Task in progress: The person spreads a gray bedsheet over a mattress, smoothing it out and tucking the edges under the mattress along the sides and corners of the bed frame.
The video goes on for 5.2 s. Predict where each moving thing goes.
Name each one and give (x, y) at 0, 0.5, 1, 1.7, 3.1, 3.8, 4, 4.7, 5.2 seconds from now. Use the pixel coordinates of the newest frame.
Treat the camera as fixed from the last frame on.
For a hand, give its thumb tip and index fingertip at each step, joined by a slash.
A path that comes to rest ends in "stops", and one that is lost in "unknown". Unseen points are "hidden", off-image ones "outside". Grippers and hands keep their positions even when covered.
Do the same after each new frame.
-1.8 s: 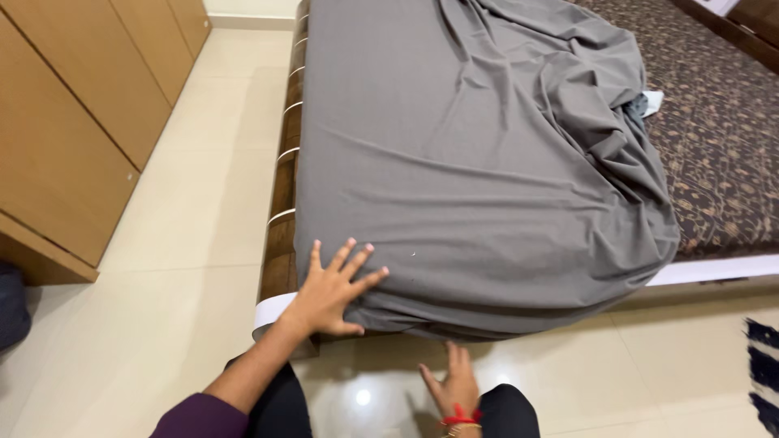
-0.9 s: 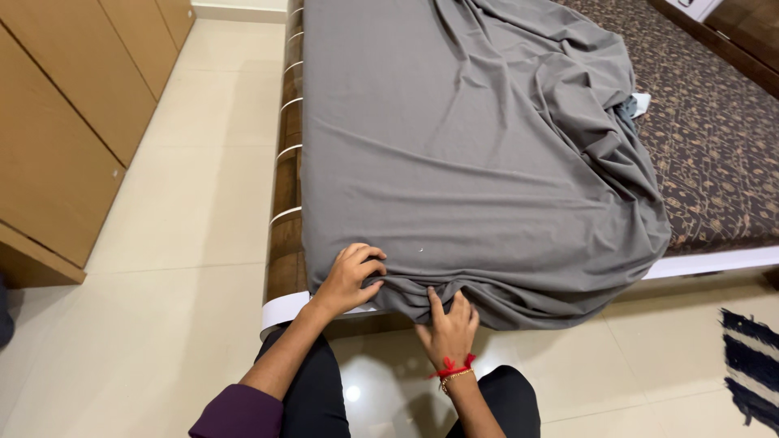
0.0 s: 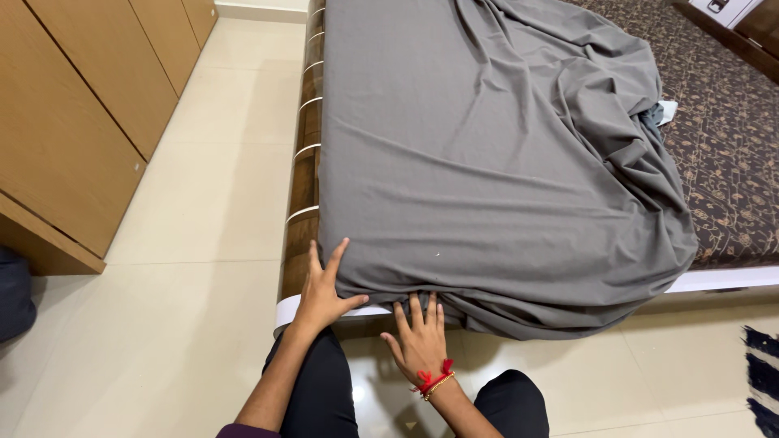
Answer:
gray bedsheet: (497, 164) (491, 167) (489, 166) (486, 168) (490, 162) (488, 165) (490, 164) (476, 166) (486, 167)
left hand: (369, 303)/(344, 239) (363, 295)/(344, 241) (362, 300)/(324, 235) (348, 286)/(339, 237) (324, 283)/(316, 282) (326, 290)/(324, 286) (330, 292)/(326, 290) (308, 235)/(303, 230) (321, 239)/(323, 238)
right hand: (384, 333)/(398, 301) (374, 318)/(395, 302) (383, 326)/(401, 302) (368, 312)/(387, 308) (329, 326)/(343, 289) (339, 322)/(345, 290) (342, 323)/(348, 290) (335, 317)/(348, 288) (331, 317)/(351, 275)

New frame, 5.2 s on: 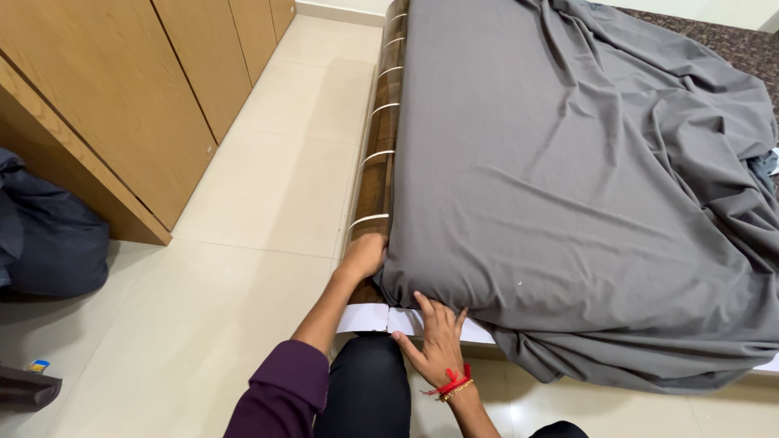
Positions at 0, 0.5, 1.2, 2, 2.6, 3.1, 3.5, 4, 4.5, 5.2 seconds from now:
gray bedsheet: (578, 201) (580, 200) (585, 195) (589, 202) (586, 201) (589, 197) (592, 195) (594, 195) (584, 182) (590, 195)
left hand: (383, 246)/(384, 246) (381, 290)/(384, 266) (388, 304)/(384, 296) (438, 312)/(435, 286) (474, 294)/(492, 280) (460, 299)/(490, 280) (439, 305)/(461, 273) (442, 314)/(454, 253) (491, 262)/(483, 220) (488, 270)/(487, 228)
right hand: (393, 332)/(418, 291) (391, 330)/(405, 303) (395, 327)/(409, 305) (489, 362)/(509, 338) (492, 333)/(522, 321) (467, 364)/(495, 331) (457, 333)/(485, 311) (496, 294)/(521, 253) (527, 288)/(548, 257) (585, 265)/(604, 239)

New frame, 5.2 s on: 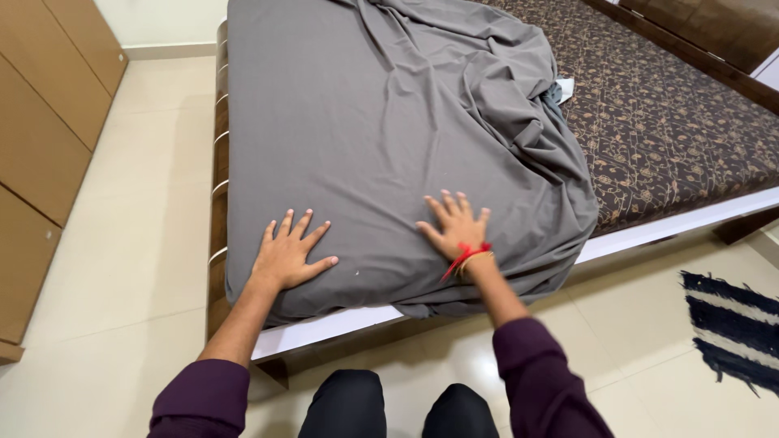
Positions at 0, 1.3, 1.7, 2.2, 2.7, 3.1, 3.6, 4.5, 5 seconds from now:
gray bedsheet: (402, 164) (389, 129) (391, 130) (412, 158) (425, 169) (411, 155) (413, 120) (389, 119) (387, 121)
left hand: (337, 262)/(328, 223) (497, 209)/(489, 172) (495, 206)/(486, 170) (490, 206)/(487, 173) (490, 206)/(483, 173) (484, 183)/(475, 155) (477, 166)/(464, 138) (489, 175)/(473, 144) (490, 170)/(470, 141)
right hand: (421, 226)/(432, 198) (496, 209)/(513, 198) (541, 149)/(539, 131) (573, 156)/(590, 132) (573, 153)/(594, 140) (573, 155)/(594, 140) (536, 134)/(549, 126) (423, 120)/(422, 103) (428, 108)/(439, 87)

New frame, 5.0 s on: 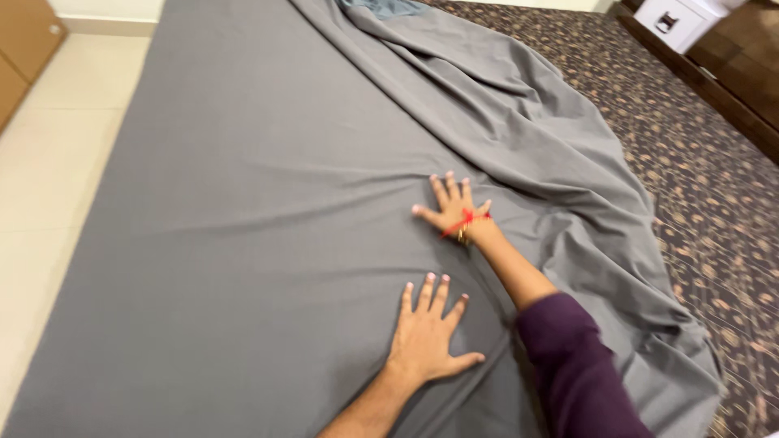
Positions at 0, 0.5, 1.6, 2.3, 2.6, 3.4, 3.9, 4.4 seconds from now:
gray bedsheet: (347, 231) (374, 236) (395, 219) (465, 251) (508, 293) (521, 275) (511, 263) (526, 266)
left hand: (483, 359)/(462, 294) (481, 356)/(461, 292) (509, 290)/(505, 267) (543, 328)/(529, 297) (559, 349)/(548, 304) (565, 354)/(556, 307) stops
right hand: (413, 212)/(435, 176) (573, 352)/(597, 306) (542, 255)/(576, 249) (764, 299)/(778, 305) outside outside (730, 245)/(720, 243) (713, 260)/(705, 232)

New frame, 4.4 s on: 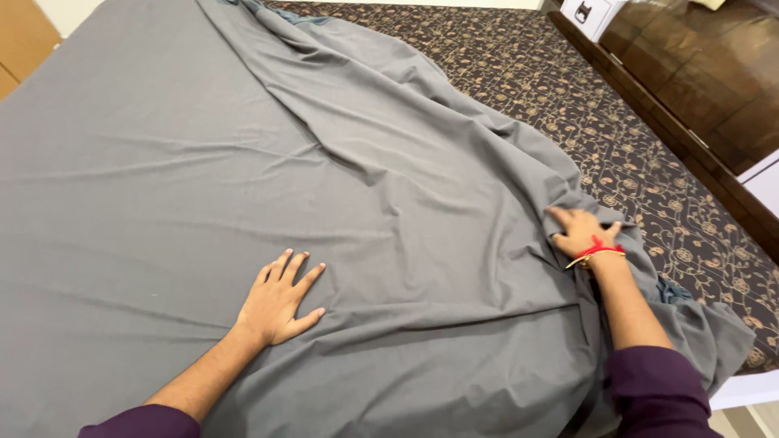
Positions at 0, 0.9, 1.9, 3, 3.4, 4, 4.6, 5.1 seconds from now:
gray bedsheet: (323, 231) (313, 219) (278, 248) (299, 284) (296, 282) (209, 298) (179, 295) (204, 311)
left hand: (321, 312)/(319, 263) (323, 310)/(321, 260) (333, 309)/(328, 256) (284, 377)/(280, 321) (288, 377)/(283, 319) (187, 429)/(186, 371) outside/(120, 381) outside/(116, 392)
right hand: (558, 240)/(555, 212) (479, 193)/(499, 174) (399, 206)/(401, 172) (512, 391)/(541, 359) (507, 405)/(542, 360) outside/(378, 406) outside outside

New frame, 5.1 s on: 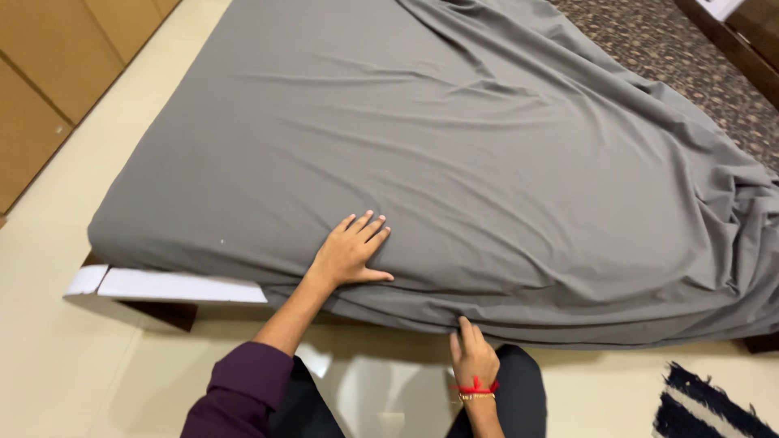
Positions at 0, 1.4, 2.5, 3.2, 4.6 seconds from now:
gray bedsheet: (444, 183) (439, 191) (431, 181) (429, 177) (441, 175)
left hand: (391, 277)/(388, 226) (320, 273)/(340, 239) (313, 273)/(337, 233) (246, 250)/(268, 232) (399, 257)/(416, 244)
right hand: (453, 332)/(463, 316) (338, 311)/(331, 301) (262, 304)/(285, 276) (277, 320)/(296, 278) (422, 291)/(451, 285)

